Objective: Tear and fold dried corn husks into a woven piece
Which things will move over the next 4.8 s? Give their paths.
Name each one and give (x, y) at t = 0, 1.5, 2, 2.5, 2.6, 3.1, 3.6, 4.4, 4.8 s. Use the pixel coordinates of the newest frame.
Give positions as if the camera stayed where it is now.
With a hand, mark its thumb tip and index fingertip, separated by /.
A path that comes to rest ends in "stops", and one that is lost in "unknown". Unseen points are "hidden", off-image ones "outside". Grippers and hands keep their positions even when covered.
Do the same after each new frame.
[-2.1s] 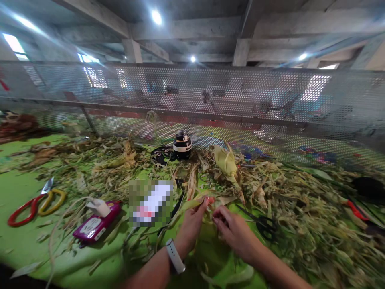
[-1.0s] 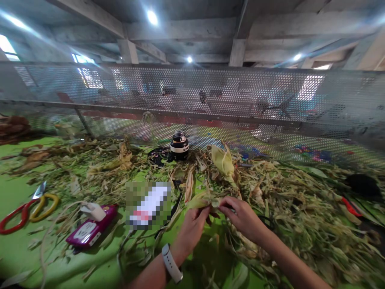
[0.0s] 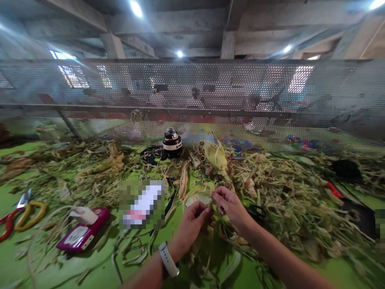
woven corn husk piece: (212, 204) (200, 207) (204, 207) (207, 202) (208, 202) (209, 201) (207, 200) (210, 201) (210, 202)
left hand: (215, 208)/(210, 214) (206, 204)/(205, 207) (205, 201)/(204, 204) (210, 205)/(211, 204) (209, 207)/(212, 206) (210, 208)/(213, 206) (207, 202)/(209, 201) (211, 207)/(207, 213) (207, 207)/(204, 215)
right hand: (212, 192)/(215, 199) (209, 227)/(200, 221) (212, 211)/(205, 211) (213, 201)/(209, 203) (213, 199)/(210, 201) (214, 199)/(209, 198) (211, 198)/(210, 202) (217, 195)/(216, 189) (219, 198)/(214, 195)

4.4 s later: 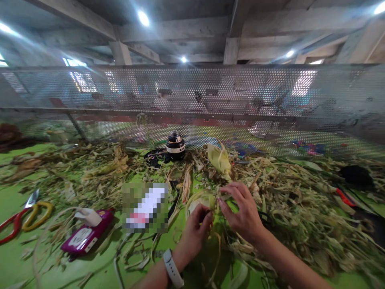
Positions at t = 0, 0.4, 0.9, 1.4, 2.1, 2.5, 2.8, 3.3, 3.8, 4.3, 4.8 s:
woven corn husk piece: (214, 206) (214, 207) (212, 204) (213, 204) (216, 208) (211, 206) (206, 205) (210, 208) (212, 206) (209, 208) (213, 209)
left hand: (214, 213)/(210, 218) (211, 212)/(207, 220) (212, 210)/(209, 218) (212, 208)/(208, 215) (215, 211)/(215, 209) (208, 207)/(206, 207) (205, 204)/(204, 207) (211, 206)/(210, 212) (210, 209)/(210, 212) (207, 209)/(205, 210) (213, 211)/(211, 208)
right hand: (221, 200)/(220, 193) (223, 203)/(217, 199) (215, 198)/(217, 202) (219, 194)/(219, 199) (218, 193)/(218, 198) (220, 193)/(223, 193) (221, 209)/(213, 200) (220, 208)/(212, 207) (219, 203)/(216, 204) (213, 205)/(211, 208) (216, 203)/(215, 206)

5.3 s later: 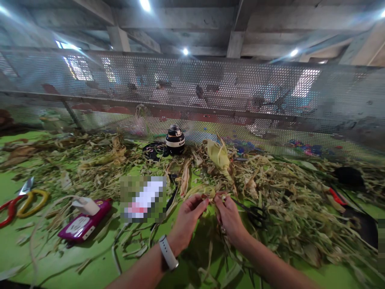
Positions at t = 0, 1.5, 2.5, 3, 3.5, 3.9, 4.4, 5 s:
woven corn husk piece: (211, 200) (214, 197) (215, 199) (212, 194) (209, 201) (209, 202) (211, 202) (215, 209)
left hand: (210, 201)/(209, 199) (210, 202)/(207, 201) (213, 204)/(212, 204) (210, 200)/(206, 197) (209, 201)/(201, 200) (209, 207)/(206, 207) (209, 209)/(206, 205) (214, 217)/(212, 208)
right hand: (214, 194)/(215, 199) (223, 188)/(225, 181) (218, 192)/(220, 184) (224, 185)/(223, 184) (213, 201)/(214, 206) (214, 205)/(216, 211) (213, 200)/(213, 200) (215, 197)/(217, 202)

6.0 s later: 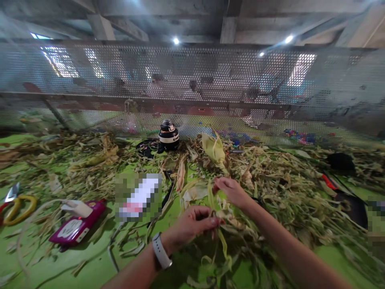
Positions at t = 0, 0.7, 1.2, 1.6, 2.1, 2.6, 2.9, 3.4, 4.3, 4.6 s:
woven corn husk piece: (217, 216) (210, 194) (205, 195) (203, 193) (201, 194) (200, 193) (203, 194) (205, 201) (258, 233) (258, 233)
left hand: (220, 220)/(218, 229) (207, 197)/(207, 201) (204, 193)/(204, 197) (200, 189)/(199, 193) (200, 190)/(201, 190) (200, 191)/(201, 190) (202, 193)/(203, 192) (206, 196)/(205, 195) (258, 229)/(256, 231) (258, 229)/(259, 229)
right hand: (215, 179)/(215, 192) (213, 190)/(219, 193) (208, 201)/(211, 203) (214, 200)/(217, 205) (198, 206)/(203, 211) (198, 207)/(199, 210) (196, 203)/(203, 211) (200, 215)/(207, 222) (261, 259)/(262, 270) (261, 255)/(259, 265)

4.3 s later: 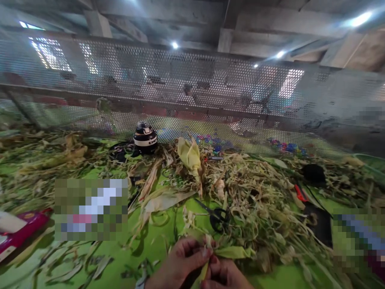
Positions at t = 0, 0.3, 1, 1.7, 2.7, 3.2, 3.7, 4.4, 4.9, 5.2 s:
woven corn husk piece: (212, 252) (212, 252) (209, 251) (219, 249) (222, 247) (217, 250) (219, 259) (217, 247) (210, 235) (211, 238)
left hand: (209, 249)/(211, 250) (209, 249)/(214, 248) (216, 260)/(220, 255) (228, 262)/(222, 273) (222, 257)/(214, 270) (227, 273)/(228, 283) (230, 272)/(222, 286) (221, 252)/(212, 265) unknown
right hand: (206, 287)/outside (206, 281)/outside (212, 237)/(209, 241) (219, 244)/(217, 240) (232, 226)/(234, 230) (218, 246)/(212, 243) (217, 250)/(215, 253) (219, 240)/(223, 244) (204, 273)/(212, 269) (215, 266)/(216, 272)

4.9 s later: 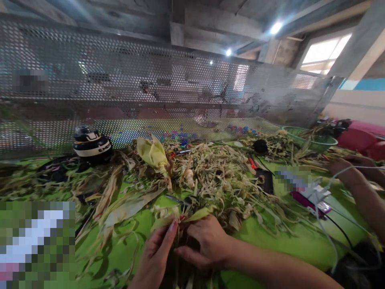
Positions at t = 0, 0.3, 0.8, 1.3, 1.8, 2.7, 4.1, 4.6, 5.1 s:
right hand: (178, 255)/(187, 248) (188, 244)/(190, 249) (187, 235)/(191, 239) (182, 230)/(184, 240) (184, 229)/(178, 235) (180, 242)/(186, 250) (191, 219)/(191, 221) (191, 221)/(193, 226) (189, 221)/(190, 221)

